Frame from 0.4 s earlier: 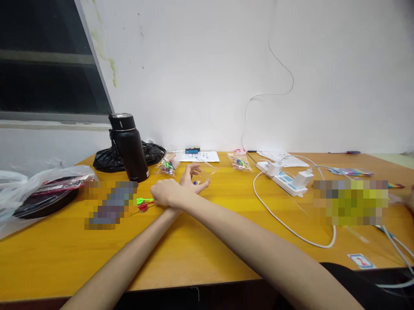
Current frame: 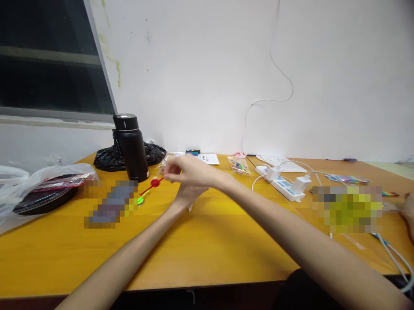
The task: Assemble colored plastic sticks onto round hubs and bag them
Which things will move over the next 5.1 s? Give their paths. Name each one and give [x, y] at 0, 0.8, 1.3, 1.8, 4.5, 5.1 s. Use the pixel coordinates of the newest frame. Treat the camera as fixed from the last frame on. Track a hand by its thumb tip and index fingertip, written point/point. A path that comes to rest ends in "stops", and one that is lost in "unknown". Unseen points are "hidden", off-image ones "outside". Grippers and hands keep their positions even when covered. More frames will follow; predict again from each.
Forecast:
blue stick with round hub: hidden [194, 183] [193, 182] [195, 184] [203, 186] [199, 184]
red stick with round hub: [155, 183] [203, 173] [201, 179] [203, 185] [204, 180] [201, 178]
green stick with round hub: [140, 201] [140, 201] [140, 201] [140, 201] [186, 157] [213, 164]
left hand: [201, 178]/[198, 173] [208, 181]/[200, 168] [208, 180]/[201, 169] [211, 183]/[203, 170] [208, 191]/[201, 178] [204, 186]/[197, 175]
right hand: [167, 176]/[167, 179] [205, 165]/[204, 169] [201, 169]/[200, 171] [212, 178]/[210, 180] [195, 149]/[193, 151] [221, 157]/[217, 158]

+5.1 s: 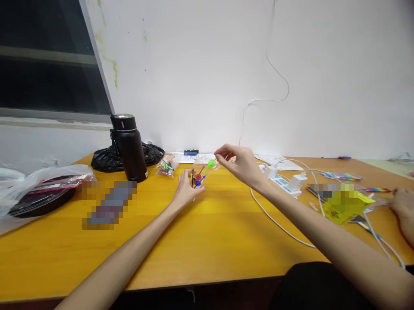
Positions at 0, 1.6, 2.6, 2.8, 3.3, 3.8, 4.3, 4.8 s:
blue stick with round hub: [198, 183] [201, 185] [214, 194] [210, 196] [210, 198] [206, 196] [209, 202] [205, 206]
red stick with round hub: [199, 177] [198, 178] [206, 187] [203, 196] [203, 194] [198, 192] [201, 195] [198, 200]
green stick with round hub: [212, 164] [199, 183] [214, 189] [210, 191] [211, 194] [206, 192] [208, 194] [205, 200]
clear plastic bag for sticks: [197, 183] [198, 184] [210, 188] [206, 192] [207, 191] [203, 191] [204, 194] [201, 200]
left hand: [203, 186]/[195, 174] [204, 185]/[196, 174] [215, 191]/[210, 176] [214, 190]/[212, 180] [213, 183]/[214, 175] [209, 177]/[206, 175] [209, 177]/[206, 175] [207, 176]/[203, 170]
right hand: [218, 156]/[215, 158] [212, 177]/[213, 178] [221, 168]/[217, 170] [220, 171]/[215, 174] [220, 167]/[216, 167] [212, 176]/[213, 171] [213, 178]/[215, 180] [211, 180]/[210, 181]

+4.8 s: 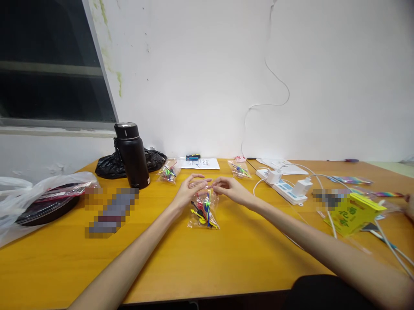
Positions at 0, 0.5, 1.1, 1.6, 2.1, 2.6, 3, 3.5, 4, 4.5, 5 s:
blue stick with round hub: [207, 214] [207, 212] [210, 218] [213, 216] [214, 216] [216, 212] [217, 210] [214, 200] [216, 197] hidden hidden
red stick with round hub: [200, 208] [201, 212] [202, 209] [205, 207] [206, 206] [208, 208] [211, 206] [207, 195] [208, 193] hidden hidden
green stick with round hub: [207, 208] [208, 209] [208, 203] [211, 203] [212, 203] [214, 201] [215, 197] [212, 189] [212, 187] [241, 167] hidden
clear plastic bag for sticks: [203, 208] [204, 209] [207, 209] [209, 209] [210, 210] [212, 207] [213, 203] [210, 193] [212, 191] [240, 170] [244, 170]
left hand: [209, 183]/[205, 177] [207, 184]/[203, 181] [202, 185]/[199, 184] [206, 187]/[203, 185] [205, 187]/[202, 184] [205, 187]/[203, 183] [212, 204]/[208, 188] [210, 196]/[204, 181] [204, 184]/[202, 180] [197, 180]/[197, 180] [197, 180]/[198, 181]
right hand: [213, 187]/[212, 188] [215, 187]/[212, 191] [215, 187]/[214, 190] [217, 187]/[218, 192] [220, 188]/[218, 191] [223, 186]/[221, 189] [225, 183]/[221, 183] [218, 195]/[215, 185] [218, 197]/[214, 187] [243, 174]/[242, 172] [250, 171]/[250, 169]

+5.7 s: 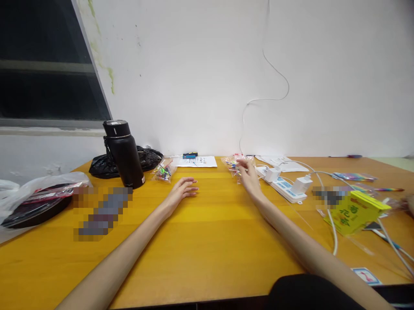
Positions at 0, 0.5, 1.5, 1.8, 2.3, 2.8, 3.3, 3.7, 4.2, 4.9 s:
clear plastic bag for sticks: [165, 170] [165, 170] [168, 168] [169, 166] [214, 191] [207, 192] [207, 195] [207, 195] [207, 195] [208, 189]
left hand: [193, 181]/[193, 181] [183, 178]/[187, 176] [172, 168]/[162, 159] [174, 166]/[165, 158] [203, 205]/[208, 183] [196, 204]/[203, 182] [195, 204]/[203, 182] [195, 206]/[205, 183] [195, 206]/[205, 183] [198, 201]/[201, 179]
right hand: [240, 167]/[237, 162] [221, 190]/[215, 193] [221, 192]/[216, 195] [221, 191]/[216, 194] [231, 174]/[226, 174] [219, 191]/[221, 174] [224, 197]/[215, 179] [221, 195]/[217, 183] [221, 192]/[220, 187] [228, 184]/[228, 184]

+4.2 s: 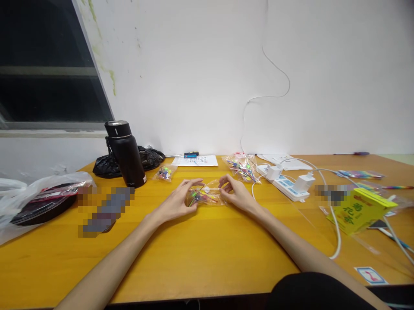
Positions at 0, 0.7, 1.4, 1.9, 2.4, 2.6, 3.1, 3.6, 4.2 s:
clear plastic bag for sticks: [207, 194] [208, 187] [206, 182] [206, 183] [209, 188] [209, 188] [208, 189] [204, 187] [184, 169]
bunch of yellow, white and red sticks: hidden hidden hidden hidden hidden hidden [213, 190] [214, 187] [221, 184]
bunch of black, blue and green sticks: [195, 196] [195, 191] [195, 185] [193, 182] [196, 186] [196, 187] [196, 188] [192, 185] [173, 174]
left hand: [195, 204]/[204, 181] [198, 199]/[200, 177] [197, 192]/[192, 170] [193, 186]/[191, 167] [199, 193]/[197, 173] [200, 195]/[199, 175] [201, 196]/[201, 177] [196, 191]/[195, 174] [174, 175]/[170, 164]
right hand: [221, 190]/[220, 185] [228, 182]/[228, 182] [222, 184]/[218, 175] [221, 185]/[216, 175] [214, 198]/[211, 187] [214, 196]/[213, 191] [213, 199]/[211, 197] [220, 185]/[215, 189] [224, 182]/[224, 190]

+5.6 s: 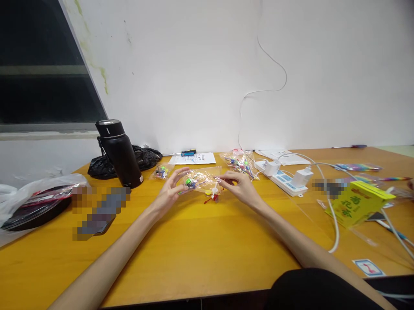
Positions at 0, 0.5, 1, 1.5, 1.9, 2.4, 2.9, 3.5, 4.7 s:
clear plastic bag for sticks: [201, 179] [202, 186] [206, 187] [204, 188] [203, 186] [204, 184] [186, 175] [181, 174] [201, 188]
bunch of black, blue and green sticks: [190, 183] [197, 189] [200, 191] [202, 191] [201, 190] [204, 186] [216, 170] [210, 194] [208, 200]
left hand: [189, 187]/[190, 170] [194, 194]/[197, 175] [195, 195]/[198, 176] [195, 195]/[198, 176] [194, 194]/[196, 174] [192, 190]/[194, 172] [179, 178]/[177, 167] [175, 176]/[169, 166] [183, 175]/[185, 171]
right hand: [218, 180]/[214, 179] [215, 188]/[205, 178] [215, 192]/[206, 183] [213, 197]/[207, 189] [214, 192]/[211, 191] [215, 186]/[213, 185] [225, 172]/[227, 171] [218, 188]/[217, 188] [218, 182]/[219, 175]

